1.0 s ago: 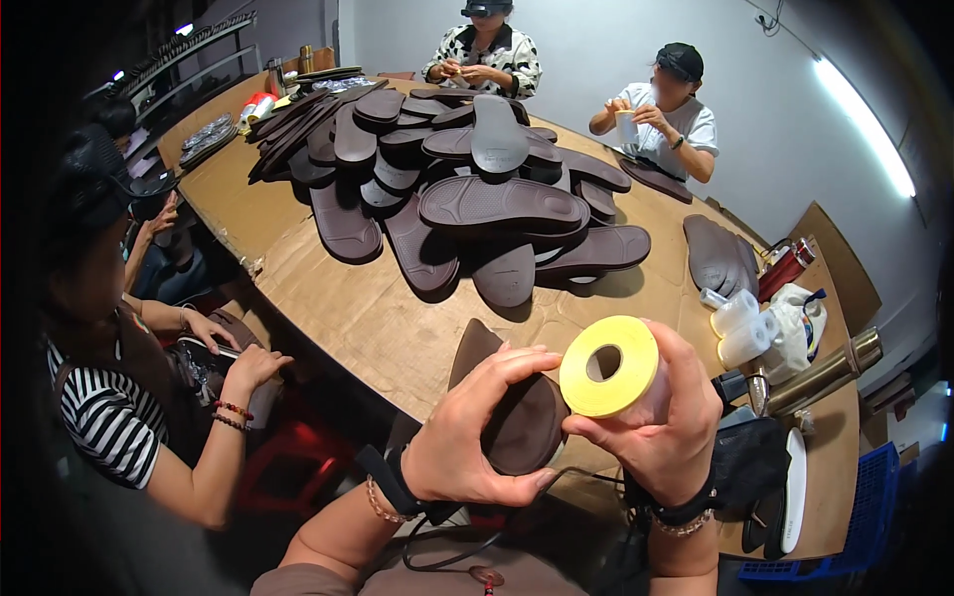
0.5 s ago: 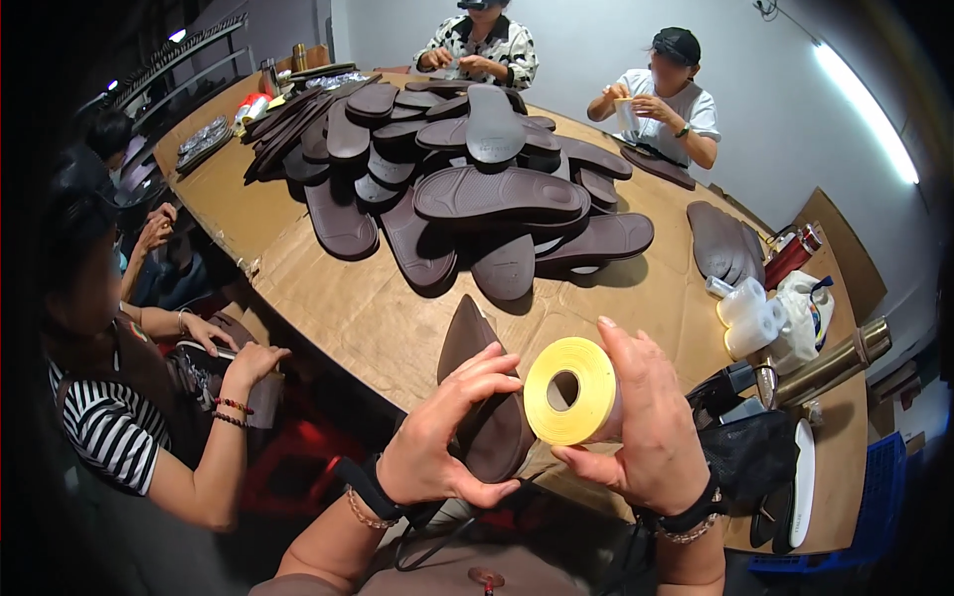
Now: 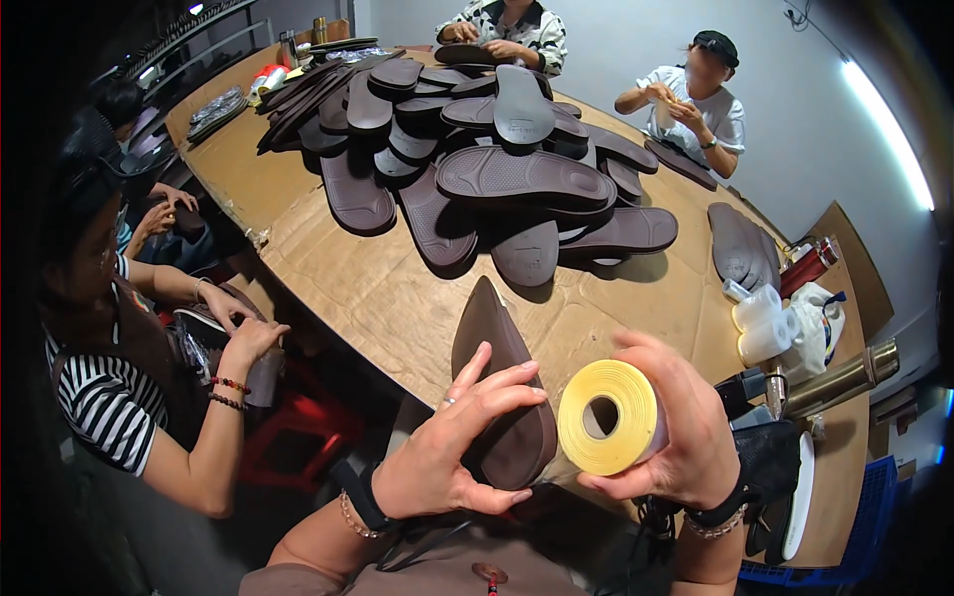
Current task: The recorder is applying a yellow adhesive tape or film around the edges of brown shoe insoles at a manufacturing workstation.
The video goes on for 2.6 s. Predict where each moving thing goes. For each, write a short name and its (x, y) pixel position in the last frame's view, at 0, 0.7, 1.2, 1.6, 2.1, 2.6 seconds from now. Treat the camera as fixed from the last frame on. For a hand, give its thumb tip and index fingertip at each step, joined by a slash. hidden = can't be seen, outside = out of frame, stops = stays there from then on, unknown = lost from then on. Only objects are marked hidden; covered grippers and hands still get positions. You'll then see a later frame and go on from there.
yellow roll of tape film: (614, 419) (621, 451) (618, 362) (592, 367) (557, 413) (546, 408)
left hand: (527, 497)/(543, 396) (513, 503)/(533, 405) (511, 504)/(534, 413) (507, 508)/(527, 420) (511, 503)/(513, 450) (510, 464)/(500, 370)
right hand: (570, 475)/(619, 359) (596, 520)/(624, 391) (575, 408)/(640, 319) (558, 407)/(610, 324) (534, 449)/(574, 375) (521, 447)/(561, 369)

